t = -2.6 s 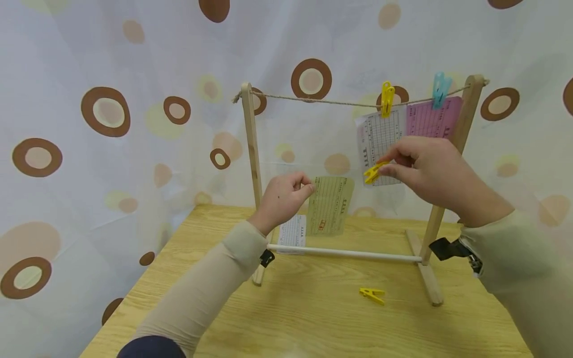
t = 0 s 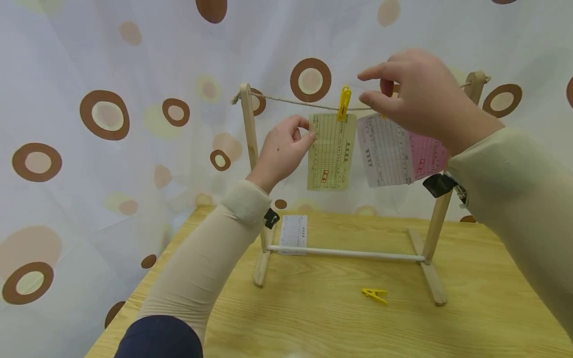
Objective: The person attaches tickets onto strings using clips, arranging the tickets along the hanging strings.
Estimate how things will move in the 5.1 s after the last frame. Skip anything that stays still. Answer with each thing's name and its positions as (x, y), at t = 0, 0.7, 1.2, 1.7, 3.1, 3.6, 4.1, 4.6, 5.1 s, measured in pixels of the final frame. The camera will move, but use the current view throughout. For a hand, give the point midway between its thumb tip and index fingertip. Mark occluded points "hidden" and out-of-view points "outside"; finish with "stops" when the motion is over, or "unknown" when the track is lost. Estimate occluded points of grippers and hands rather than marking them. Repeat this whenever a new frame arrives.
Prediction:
white paper ticket: (294, 234) (294, 234) (294, 234) (294, 234) (301, 233) (302, 251) (301, 251) (303, 254) (320, 281)
left hand: (319, 134) (314, 152) (312, 170) (314, 188) (309, 237) (312, 242) (308, 244) (311, 275) (324, 284)
right hand: (364, 92) (374, 136) (374, 167) (379, 192) (375, 282) (375, 289) (375, 291) stops

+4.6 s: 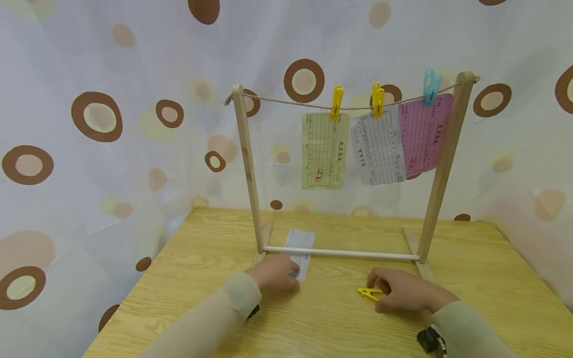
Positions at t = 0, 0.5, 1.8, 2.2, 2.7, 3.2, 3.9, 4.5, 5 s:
white paper ticket: (298, 255) (316, 281) (310, 296) (309, 300) (313, 289) (310, 280) (308, 265) (302, 245) (294, 221)
yellow plastic clip: (370, 293) (370, 293) (370, 293) (370, 293) (373, 284) (370, 271) (368, 252) (364, 229) (351, 193)
left hand: (307, 275) (319, 284) (311, 267) (305, 275) (305, 261) (303, 250) (301, 239) (295, 224) (285, 204)
right hand: (374, 291) (374, 292) (377, 293) (376, 290) (381, 279) (375, 267) (373, 248) (372, 223) (360, 188)

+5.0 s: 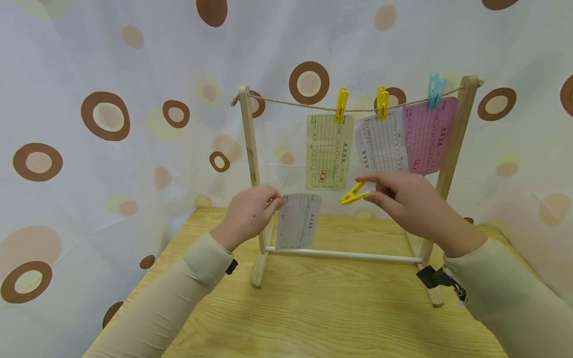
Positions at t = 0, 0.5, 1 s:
white paper ticket: (298, 221) (285, 189) (279, 157)
yellow plastic clip: (355, 194) (325, 147) (302, 109)
left hand: (289, 204) (275, 171) (269, 139)
right hand: (363, 189) (336, 144) (315, 105)

